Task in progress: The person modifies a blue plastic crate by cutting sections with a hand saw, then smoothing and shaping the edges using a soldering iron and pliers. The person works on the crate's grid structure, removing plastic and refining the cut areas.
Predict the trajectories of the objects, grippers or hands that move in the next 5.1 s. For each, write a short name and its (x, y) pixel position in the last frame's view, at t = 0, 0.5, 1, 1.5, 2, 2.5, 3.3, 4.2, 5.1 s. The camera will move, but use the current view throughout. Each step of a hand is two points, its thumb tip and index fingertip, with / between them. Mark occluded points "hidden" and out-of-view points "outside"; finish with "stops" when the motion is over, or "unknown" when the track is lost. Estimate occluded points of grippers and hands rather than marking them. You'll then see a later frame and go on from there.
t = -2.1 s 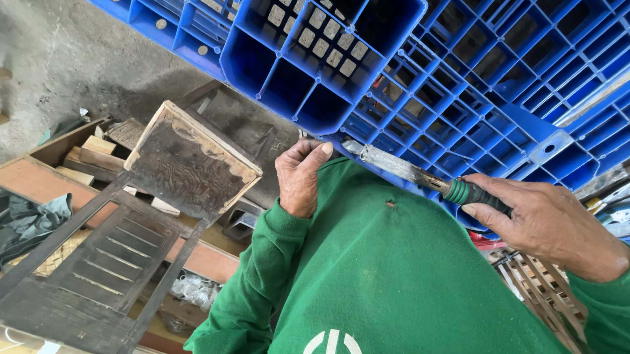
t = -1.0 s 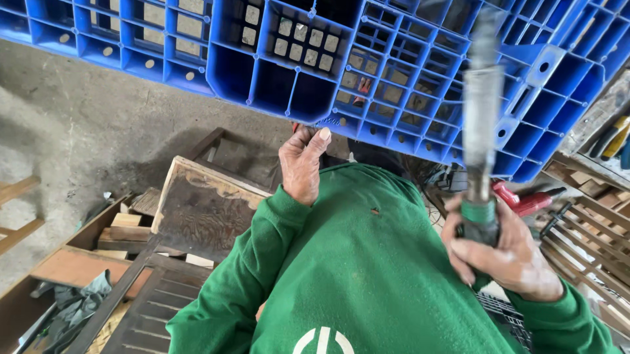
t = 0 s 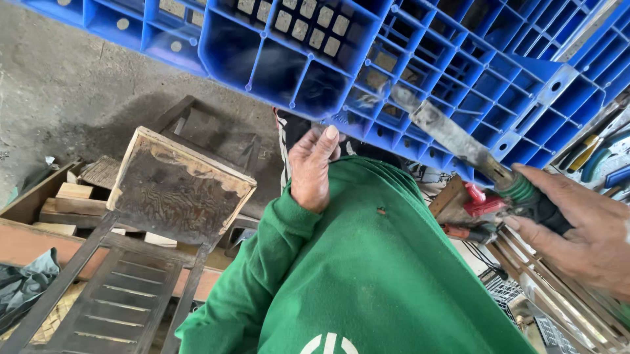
soldering iron with green and black handle: (490, 167) (476, 148) (438, 176) (430, 163) (426, 164) (428, 160) (431, 153) (436, 159) (439, 162)
left hand: (331, 129)/(340, 133) (323, 122)/(348, 127) (322, 126)/(336, 129) (319, 128)/(332, 129) (318, 129)/(330, 133) (322, 129)/(328, 133) (326, 129)/(333, 133) (328, 129)/(335, 135) (334, 126)/(337, 132)
right hand: (508, 222)/(516, 169) (497, 208)/(506, 155) (492, 232)/(483, 203) (476, 217)/(464, 162) (463, 215)/(454, 158) (467, 214)/(451, 156) (474, 203)/(450, 147) (478, 211)/(460, 156) (481, 220)/(467, 163)

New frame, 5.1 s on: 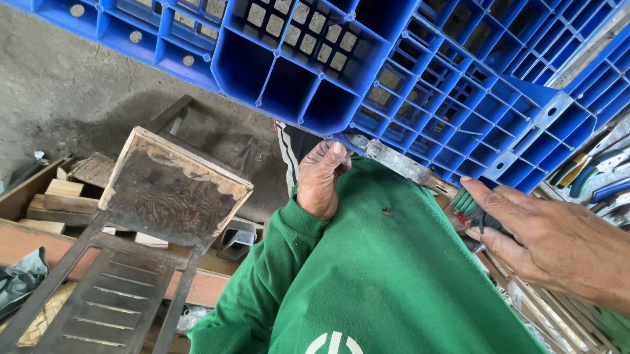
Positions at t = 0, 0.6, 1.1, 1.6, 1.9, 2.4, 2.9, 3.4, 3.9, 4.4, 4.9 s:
soldering iron with green and black handle: (438, 185) (444, 191) (443, 191) (442, 190) (439, 190) (438, 186) (455, 163) (474, 112) (488, 108) stops
left hand: (338, 147)/(340, 152) (340, 145)/(342, 150) (341, 144)/(343, 146) (342, 144)/(344, 147) (340, 143)/(345, 146) (337, 140)/(345, 142) (347, 135)/(356, 138) (369, 118)/(374, 119) (382, 116)/(386, 118) stops
right hand: (477, 243)/(464, 187) (475, 251)/(470, 197) (477, 251)/(471, 198) (477, 248)/(470, 201) (471, 246)/(468, 197) (469, 237)/(466, 190) (505, 214)/(483, 156) (535, 152)/(495, 94) (554, 138)/(509, 85) (557, 139)/(513, 88) (552, 139)/(509, 87)

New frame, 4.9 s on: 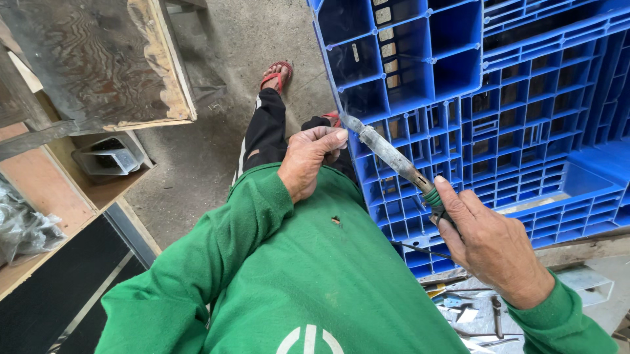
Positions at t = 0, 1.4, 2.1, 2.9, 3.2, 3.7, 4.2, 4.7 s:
soldering iron with green and black handle: (418, 180) (421, 183) (415, 187) (415, 186) (416, 186) (411, 183) (409, 192) (406, 184)
left hand: (342, 134)/(343, 138) (341, 135)/(341, 138) (335, 129)/(339, 132) (338, 133)/(342, 129) (336, 133)/(340, 129) (333, 132)/(337, 127) stops
right hand: (438, 225)/(438, 175) (439, 226)/(439, 178) (431, 231)/(430, 183) (429, 231)/(432, 181) (431, 226)/(433, 181) (430, 227)/(432, 186) (419, 241)/(428, 193) (413, 232)/(423, 192)

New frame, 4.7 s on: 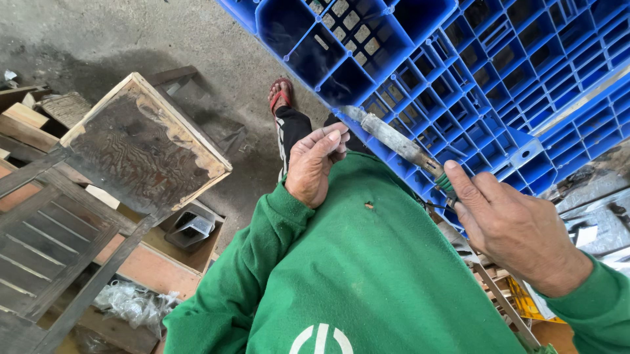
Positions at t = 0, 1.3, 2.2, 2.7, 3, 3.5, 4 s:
soldering iron with green and black handle: (429, 164) (416, 166) (420, 160) (459, 159) (449, 192) (435, 234) (481, 251)
left hand: (333, 136)/(344, 129) (351, 154)/(353, 142) (339, 154)/(343, 138) (334, 151)/(330, 137) (337, 142)/(342, 91) (378, 238)/(377, 224) (430, 288)/(435, 277)
right hand: (457, 213)/(449, 167) (477, 212)/(443, 166) (445, 203)/(434, 150) (465, 219)/(471, 169) (442, 245)/(448, 197) (386, 274)/(427, 251) (404, 297)/(431, 303)

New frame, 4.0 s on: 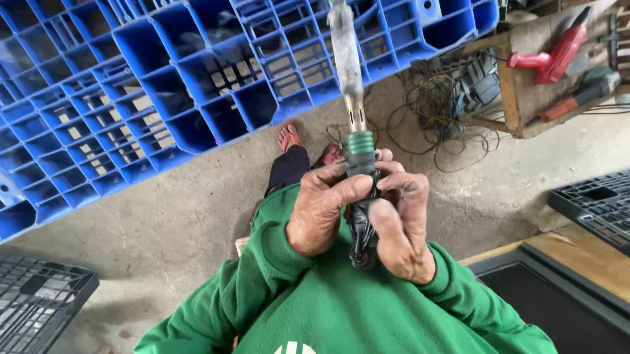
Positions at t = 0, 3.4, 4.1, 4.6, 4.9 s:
soldering iron with green and black handle: (355, 115) (339, 122) (350, 122) (376, 131) (466, 115)
right hand: (375, 208)/(385, 188) (294, 194)/(309, 170) (304, 191)/(323, 173) (340, 214)/(363, 199) (384, 212)/(417, 210)

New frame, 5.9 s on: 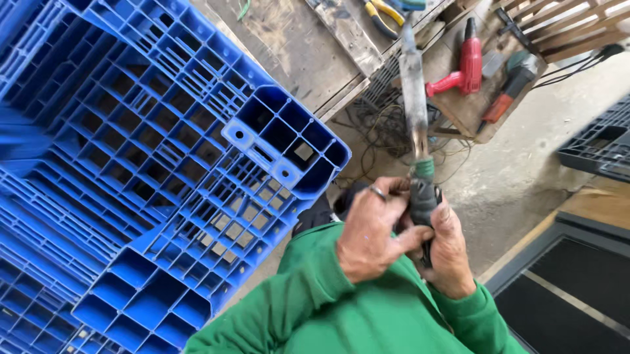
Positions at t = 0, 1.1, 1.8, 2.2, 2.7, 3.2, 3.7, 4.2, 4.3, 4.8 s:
soldering iron with green and black handle: (420, 143) outside outside outside (330, 97) (315, 150) (326, 158) (322, 157) (322, 155) (329, 147)
small crumpled gray rag: hidden outside outside outside (306, 313) (271, 327) (254, 326) (261, 320) stops
left hand: (429, 230)/(418, 189) outside outside outside (314, 297)/(291, 300) (292, 314)/(267, 315) (263, 318)/(259, 317) (269, 321)/(268, 323) stops
right hand: (448, 203)/(415, 189) outside outside/(492, 1) (468, 12)/(458, 22) (379, 131)/(363, 123) (351, 181)/(349, 172) (361, 196)/(351, 181) (357, 195)/(348, 178) (358, 193)/(350, 175) (367, 187)/(355, 168)

